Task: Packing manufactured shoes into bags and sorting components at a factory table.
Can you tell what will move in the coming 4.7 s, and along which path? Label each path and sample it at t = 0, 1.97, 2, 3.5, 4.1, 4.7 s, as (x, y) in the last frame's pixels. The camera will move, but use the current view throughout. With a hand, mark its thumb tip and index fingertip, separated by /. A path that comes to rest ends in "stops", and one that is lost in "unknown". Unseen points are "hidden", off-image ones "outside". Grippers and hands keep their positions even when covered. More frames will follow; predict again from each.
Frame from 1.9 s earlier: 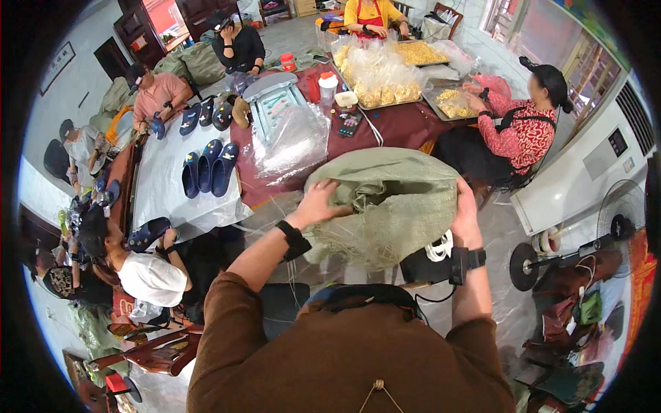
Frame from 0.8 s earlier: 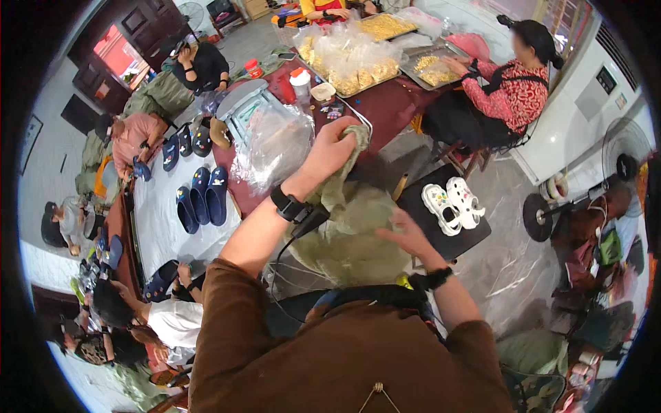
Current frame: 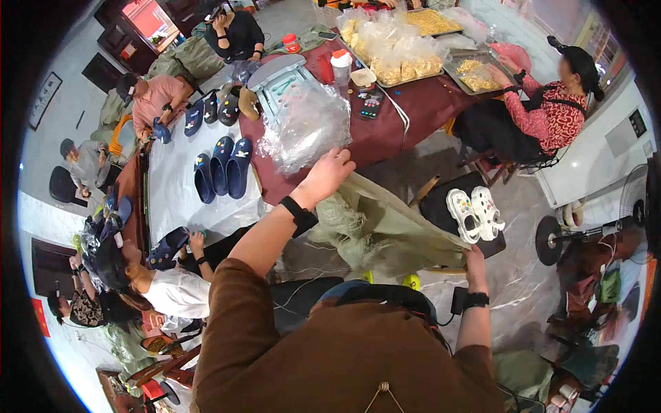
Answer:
green woven sack: (382, 229) (428, 237) (426, 235) (447, 239) (446, 237) (442, 229)
white clog with charms: (463, 215) (463, 215) (463, 215) (422, 173) (440, 177) (436, 180)
left hand: (344, 175)/(352, 171) (425, 170)/(428, 163) (424, 169)/(427, 163) (417, 200)/(422, 188) (426, 189)/(424, 170) (424, 200)/(421, 182)
right hand: (464, 249)/(463, 245) (482, 310)/(482, 312) (482, 308)/(482, 309) (425, 189)/(425, 184) (420, 213)/(423, 198) (483, 229)/(482, 241)

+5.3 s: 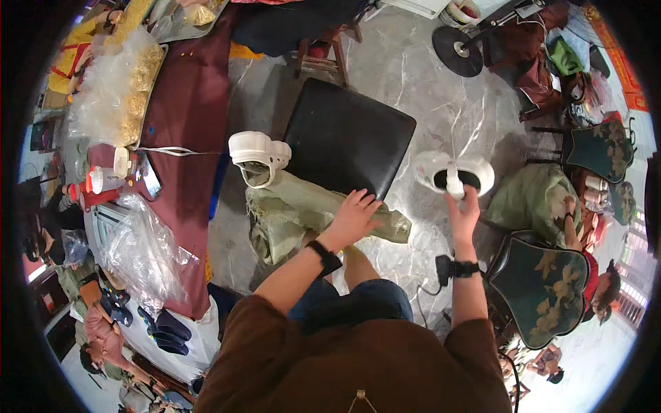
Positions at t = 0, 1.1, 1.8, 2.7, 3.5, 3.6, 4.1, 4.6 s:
green woven sack: (305, 212) (295, 212) (323, 202) (278, 188) (244, 198) stops
white clog with charms: (258, 156) (258, 156) (258, 156) (225, 114) stops
white clog with charms: (454, 174) (398, 209) (402, 203) (327, 207) (302, 206) stops
left hand: (378, 222)/(378, 201) (358, 215)/(356, 206) (250, 190)/(256, 196) (220, 125)/(232, 122) (223, 250)/(218, 243) (206, 248)/(203, 240) (170, 260)/(167, 247) (155, 264)/(155, 253)
right hand: (448, 195)/(460, 189) (380, 249)/(381, 232) (387, 245)/(389, 233) (325, 230)/(325, 228) (295, 246)/(297, 226) (278, 244)/(278, 223) (116, 204)/(104, 177) (111, 184)/(98, 158)

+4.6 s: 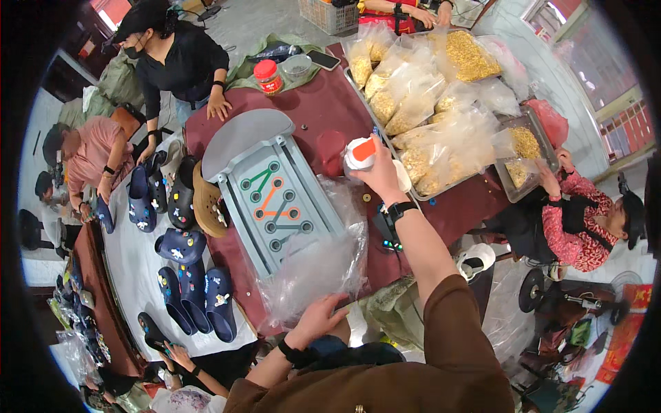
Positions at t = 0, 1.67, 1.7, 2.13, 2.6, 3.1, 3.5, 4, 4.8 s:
clear shaker bottle with white and orange lid: (359, 158) outside outside (519, 406) (545, 396) (566, 376) (583, 360) (593, 344) (591, 347)
left hand: (348, 312)/(345, 296) outside/(497, 412) outside/(499, 410) (531, 388)/(536, 381) (548, 381)/(552, 376) (567, 363)/(569, 359) (573, 347)/(577, 341) (574, 342)/(577, 338) (571, 341)/(572, 340)
right hand: (354, 173)/(374, 136) outside outside (519, 412)/(516, 412) (545, 400)/(542, 401) (565, 377)/(564, 381) (582, 365)/(580, 366) (594, 348)/(592, 345) (589, 349)/(592, 345)

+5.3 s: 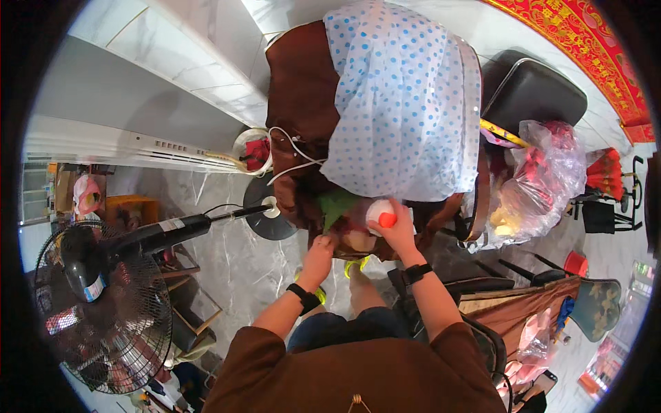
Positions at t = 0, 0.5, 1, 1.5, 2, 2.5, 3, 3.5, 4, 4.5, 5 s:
clear shaker bottle with white and orange lid: (374, 217) (342, 223) (331, 227) (320, 192) (323, 193) (323, 193) hidden hidden hidden hidden hidden
small green tote bag: (343, 219) (337, 212) (341, 222) (316, 190) (328, 198) (328, 198) hidden hidden hidden hidden hidden
left hand: (328, 252)/(334, 244) (331, 261)/(337, 255) (317, 251)/(322, 246) (318, 219)/(320, 202) (304, 294)/(297, 277) (262, 346)/(252, 336) (281, 398)/(282, 397) (248, 403)/(248, 401) (241, 411)/(244, 411) (201, 406)/(202, 404) (185, 400)/(188, 398)
right hand: (370, 225)/(391, 199) (334, 225)/(346, 199) (361, 228)/(370, 215) (330, 194)/(340, 178) (330, 242)/(343, 220) (293, 300)/(291, 286) (244, 357)/(240, 347) (203, 361)/(201, 353) (197, 383)/(195, 377) (176, 370)/(175, 362) (162, 370)/(162, 364)

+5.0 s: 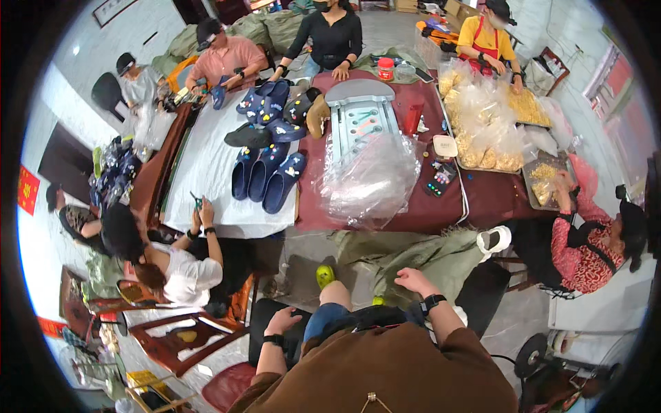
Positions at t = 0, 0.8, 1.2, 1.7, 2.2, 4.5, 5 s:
red-backed chair with black seat: (253, 346) (319, 353) (299, 376) (301, 379) hidden hidden hidden
left hand: (303, 315)/(294, 309) (274, 235)/(280, 224) (274, 239)/(278, 224) (274, 244)/(275, 228) (283, 246)/(277, 234) (290, 233)/(284, 224) (288, 234)/(283, 225)
right hand: (394, 282)/(398, 275) (350, 334)/(354, 334) (308, 325)/(310, 324) (313, 318)/(312, 322) (340, 277)/(346, 275) unknown

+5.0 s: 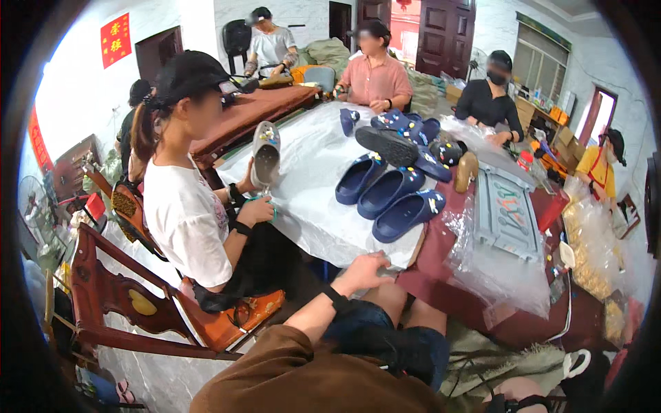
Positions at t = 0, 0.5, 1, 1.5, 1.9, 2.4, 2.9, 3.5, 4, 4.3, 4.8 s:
left hand: (398, 278)/(396, 263) (399, 278)/(397, 264) (371, 286)/(371, 282) (337, 320)/(336, 324) (348, 303)/(345, 310) (346, 295)/(335, 304) (374, 293)/(377, 283) (420, 294)/(435, 275) (413, 300)/(427, 280) (415, 299)/(427, 280) (462, 317)/(490, 292)

